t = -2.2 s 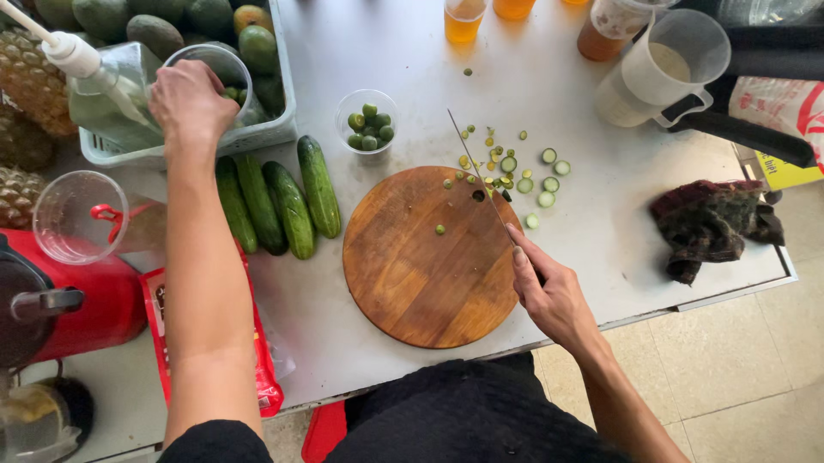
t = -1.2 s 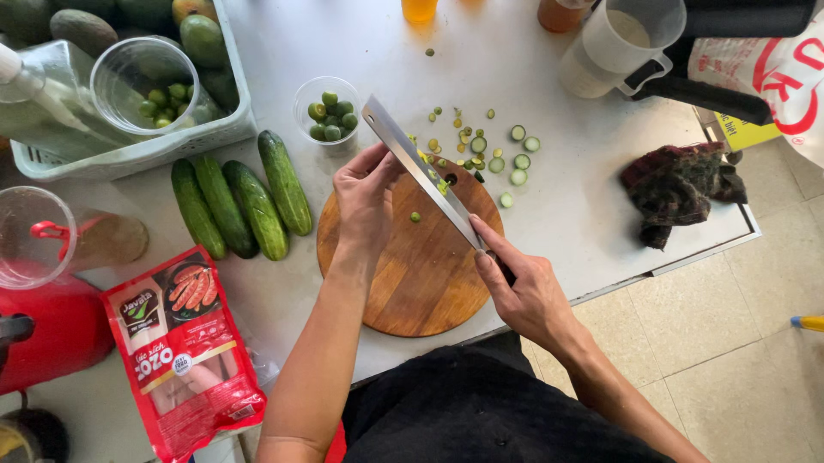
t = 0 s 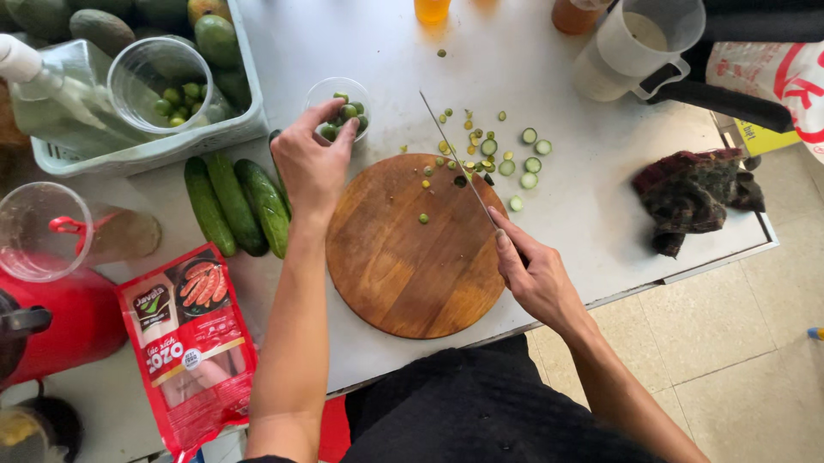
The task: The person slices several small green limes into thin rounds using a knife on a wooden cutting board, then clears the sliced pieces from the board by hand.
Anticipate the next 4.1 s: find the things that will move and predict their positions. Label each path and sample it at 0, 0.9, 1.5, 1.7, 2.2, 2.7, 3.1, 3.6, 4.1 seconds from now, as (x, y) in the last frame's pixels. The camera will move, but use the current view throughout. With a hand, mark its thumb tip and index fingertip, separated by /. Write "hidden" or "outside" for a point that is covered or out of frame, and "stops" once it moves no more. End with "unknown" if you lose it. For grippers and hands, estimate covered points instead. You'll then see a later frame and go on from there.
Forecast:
steel kitchen knife: (463, 171) (457, 175) (460, 174) (450, 179) (446, 183) (445, 184) (444, 173) (473, 157) (463, 167)
small green lime: hidden (201, 88) (423, 141) (418, 150) (411, 150) (412, 150) (422, 155) (423, 141) hidden
left hand: (354, 125)/(339, 101) (187, 76)/(167, 78) (414, 150)/(416, 132) (417, 149)/(421, 133) (408, 150)/(412, 135) (407, 150)/(412, 139) (420, 154)/(425, 144) (421, 148)/(417, 130) (188, 52)/(175, 43)
right hand: (497, 238)/(492, 208) (493, 243)/(488, 213) (500, 250)/(499, 209) (497, 254)/(495, 210) (495, 256)/(490, 215) (495, 257)/(489, 216) (493, 248)/(489, 207) (509, 230)/(503, 197) (501, 240)/(491, 212)

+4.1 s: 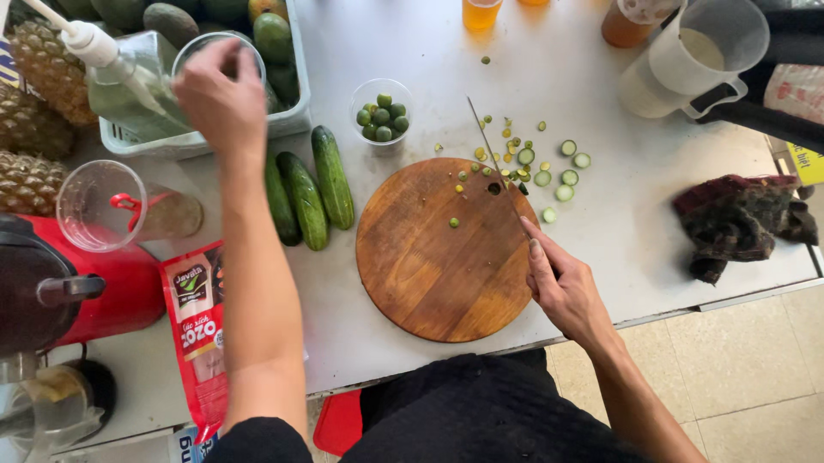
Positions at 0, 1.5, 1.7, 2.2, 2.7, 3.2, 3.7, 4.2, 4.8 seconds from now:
steel kitchen knife: (498, 172) (475, 184) (476, 185) (479, 183) (494, 168) (492, 166) (488, 168) (479, 166) (489, 161)
small green lime: hidden (445, 152) (445, 153) (455, 157) (369, 110) hidden hidden hidden hidden
left hand: (245, 45)/(235, 37) (443, 151)/(447, 136) (442, 152)/(446, 138) (453, 158)/(457, 144) (378, 98)/(362, 74) (264, 97)/(242, 88) (261, 107)/(245, 92) (259, 88)/(242, 83) (431, 140)/(432, 117)
right hand: (531, 247)/(523, 220) (519, 262)/(517, 219) (518, 263)/(517, 222) (520, 259)/(518, 217) (527, 244)/(520, 217) (524, 243)/(516, 215) (522, 247)/(515, 217) (516, 249)/(508, 220) (524, 248)/(520, 213)

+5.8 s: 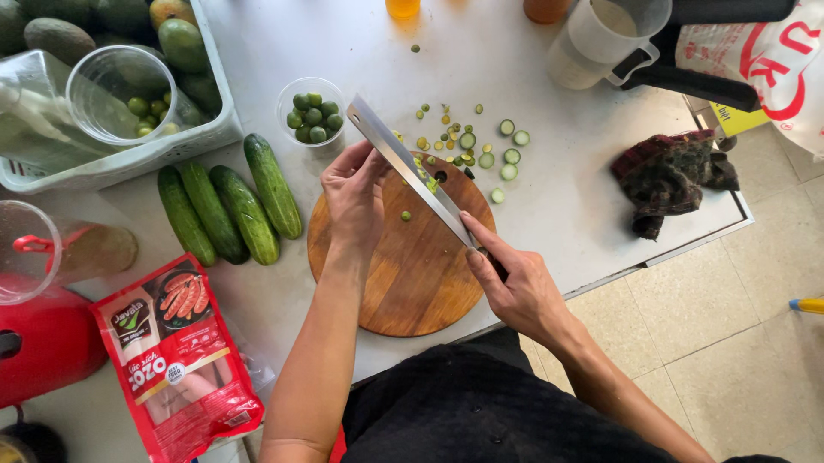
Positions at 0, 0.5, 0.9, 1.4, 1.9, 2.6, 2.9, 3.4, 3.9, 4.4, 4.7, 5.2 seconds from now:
steel kitchen knife: (417, 181) (418, 171) (424, 162) (439, 168) (433, 169) (437, 163) (429, 177) (429, 179) (434, 174) (461, 158) (452, 165) (447, 162)
small light green lime: (382, 150) (395, 155) (415, 158) hidden hidden hidden hidden hidden hidden hidden hidden hidden
small green lime: hidden hidden hidden hidden hidden (401, 131) (394, 148) (395, 150) (410, 153) (320, 119) hidden hidden
left hand: (379, 150)/(382, 135) (392, 155)/(395, 142) (410, 161)/(411, 146) (307, 106)/(284, 84) (119, 96)/(109, 87) (393, 141)/(395, 118) (394, 150)/(399, 133) (393, 150)/(397, 136) (410, 155)/(414, 140) (325, 129)/(307, 100) (271, 111)/(247, 78) (154, 126)/(144, 113)
right hand: (470, 255)/(466, 213) (469, 247)/(467, 204) (474, 240)/(467, 202) (482, 239)/(474, 209) (475, 241)/(467, 209) (481, 242)/(480, 199) (476, 250)/(476, 209) (478, 252)/(474, 212) (484, 248)/(477, 206) (494, 228)/(484, 202) (486, 231)/(475, 206) (483, 233)/(472, 206)

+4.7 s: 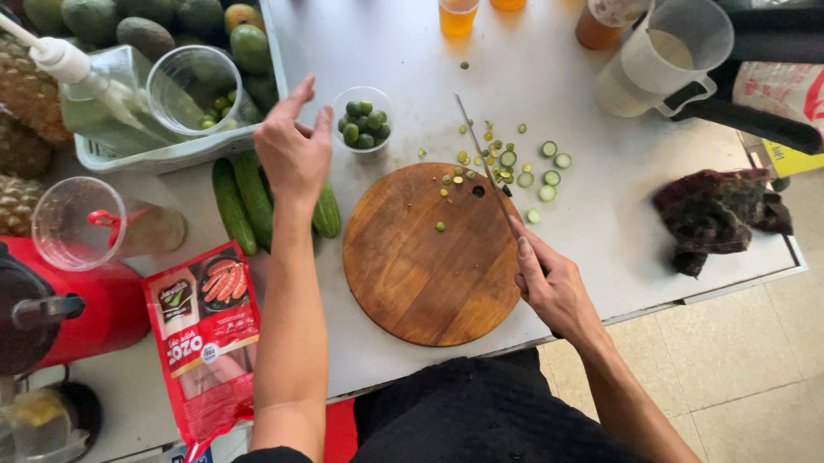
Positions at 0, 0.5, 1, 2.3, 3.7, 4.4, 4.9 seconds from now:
steel kitchen knife: (491, 176) (486, 173) (477, 171) (462, 178) (490, 168) (477, 174) (480, 175)
yellow-green lime: hidden hidden (325, 91) (447, 164) (378, 107) stops
small dark green lime: hidden hidden hidden hidden hidden (212, 74) (447, 147)
left hand: (324, 110)/(306, 78) (213, 117)/(206, 104) (318, 99)/(318, 73) (445, 168)/(445, 149) (279, 54)/(277, 52) (225, 72)/(210, 55) (434, 156)/(440, 133)

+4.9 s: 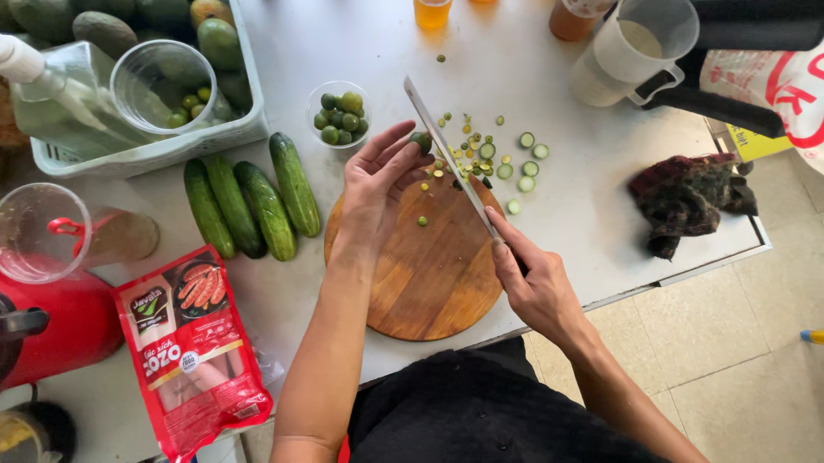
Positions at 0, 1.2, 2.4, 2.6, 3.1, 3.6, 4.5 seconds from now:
steel kitchen knife: (455, 168) (446, 176) (454, 174) (454, 176) (457, 166) (466, 152) (530, 144)
small brownish lime: hidden hidden hidden hidden (365, 103) (421, 134) (465, 155)
left hand: (407, 151)/(412, 127) (425, 155)/(426, 139) (194, 93)/(165, 80) (188, 98)/(162, 86) (350, 107)/(356, 92) (401, 142)/(414, 119) (464, 164)/(458, 141)
right hand: (496, 247)/(491, 206) (492, 254)/(489, 212) (490, 245)/(484, 215) (490, 244)/(485, 214) (493, 240)/(487, 208) (503, 242)/(493, 209) (547, 221)/(540, 200)

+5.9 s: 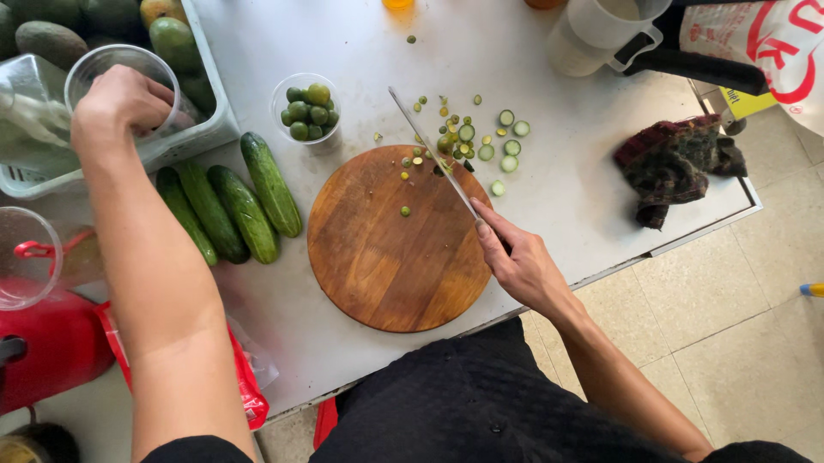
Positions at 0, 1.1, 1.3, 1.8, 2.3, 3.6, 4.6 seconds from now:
steel kitchen knife: (439, 161) (437, 160) (424, 169) (425, 170) (431, 154) (433, 164) (426, 173)
small green lime: hidden (404, 129) (394, 146) (395, 147) (421, 147) hidden hidden
left hand: (181, 122)/(171, 103) (398, 141)/(398, 119) (394, 142)/(398, 129) (394, 145)/(400, 133) (407, 151)/(409, 134) (149, 114)/(122, 100) (395, 148)/(400, 129)
right hand: (478, 229)/(474, 200) (482, 238)/(481, 197) (473, 243)/(473, 199) (474, 244)/(471, 203) (478, 230)/(474, 193) (471, 230)/(463, 204) (472, 246)/(474, 205)

